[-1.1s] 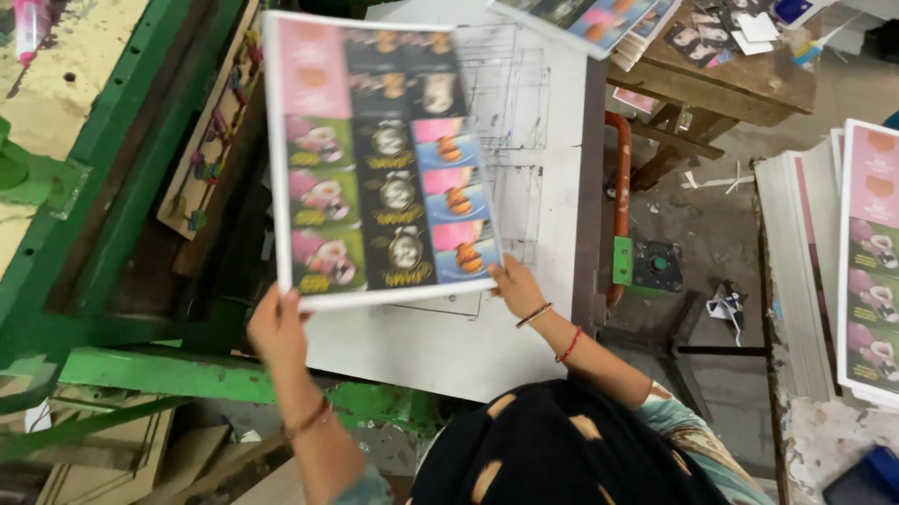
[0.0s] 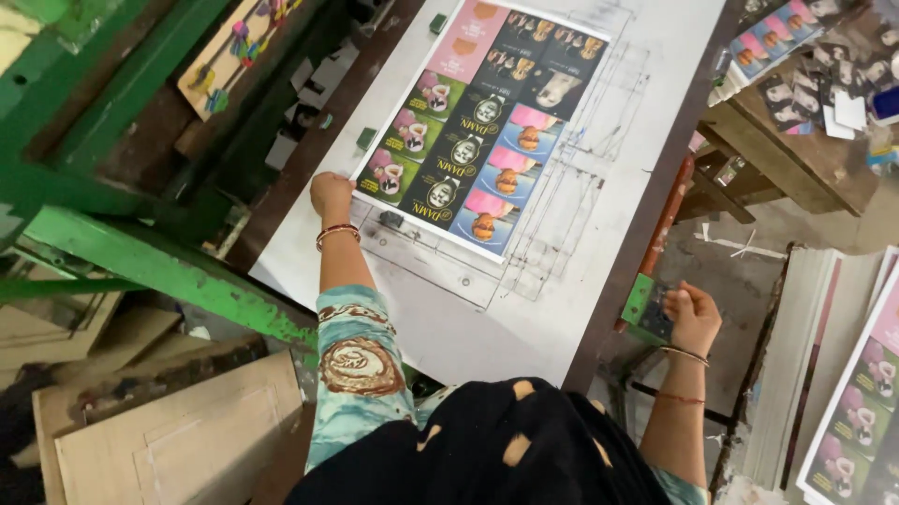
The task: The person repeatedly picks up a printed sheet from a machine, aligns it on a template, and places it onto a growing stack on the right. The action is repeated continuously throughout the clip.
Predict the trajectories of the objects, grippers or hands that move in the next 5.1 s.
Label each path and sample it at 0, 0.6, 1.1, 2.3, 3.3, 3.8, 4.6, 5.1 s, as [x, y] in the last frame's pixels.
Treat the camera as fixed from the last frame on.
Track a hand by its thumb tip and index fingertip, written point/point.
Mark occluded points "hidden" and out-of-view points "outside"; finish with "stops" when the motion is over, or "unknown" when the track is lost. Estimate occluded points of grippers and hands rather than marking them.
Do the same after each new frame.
printed picture sheet: [864, 407] [864, 407] [864, 407] outside outside [866, 356] [414, 157] [487, 232]
left hand: [355, 183]/[347, 181] [285, 247]/[261, 230] [245, 228]/[235, 205] [852, 430]/[850, 409] [762, 419]/[770, 413] [714, 392]/[723, 367] [343, 317]/[340, 296] [438, 363]/[429, 343]
right hand: [680, 290]/[680, 285] [630, 301]/[667, 289] [629, 296]/[649, 286] [857, 393]/[881, 376] outside [764, 457]/[761, 450] [523, 271]/[532, 239] [581, 330]/[575, 305]

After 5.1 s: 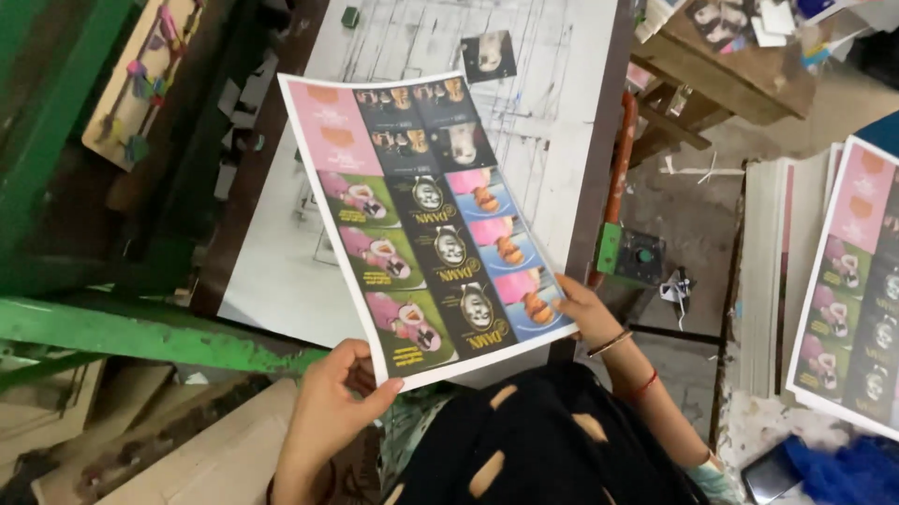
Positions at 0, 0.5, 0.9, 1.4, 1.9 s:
printed picture sheet: [428, 222] [520, 108] [451, 146] [463, 118] [449, 115]
left hand: [396, 379]/[383, 359] [414, 221]/[415, 203] [381, 258]/[378, 243] [366, 220]/[366, 212] [355, 205]/[356, 196]
right hand: [552, 305]/[541, 280] [596, 232]/[595, 209] [560, 227]/[554, 205] [542, 217]/[549, 197] [526, 210]/[526, 189]

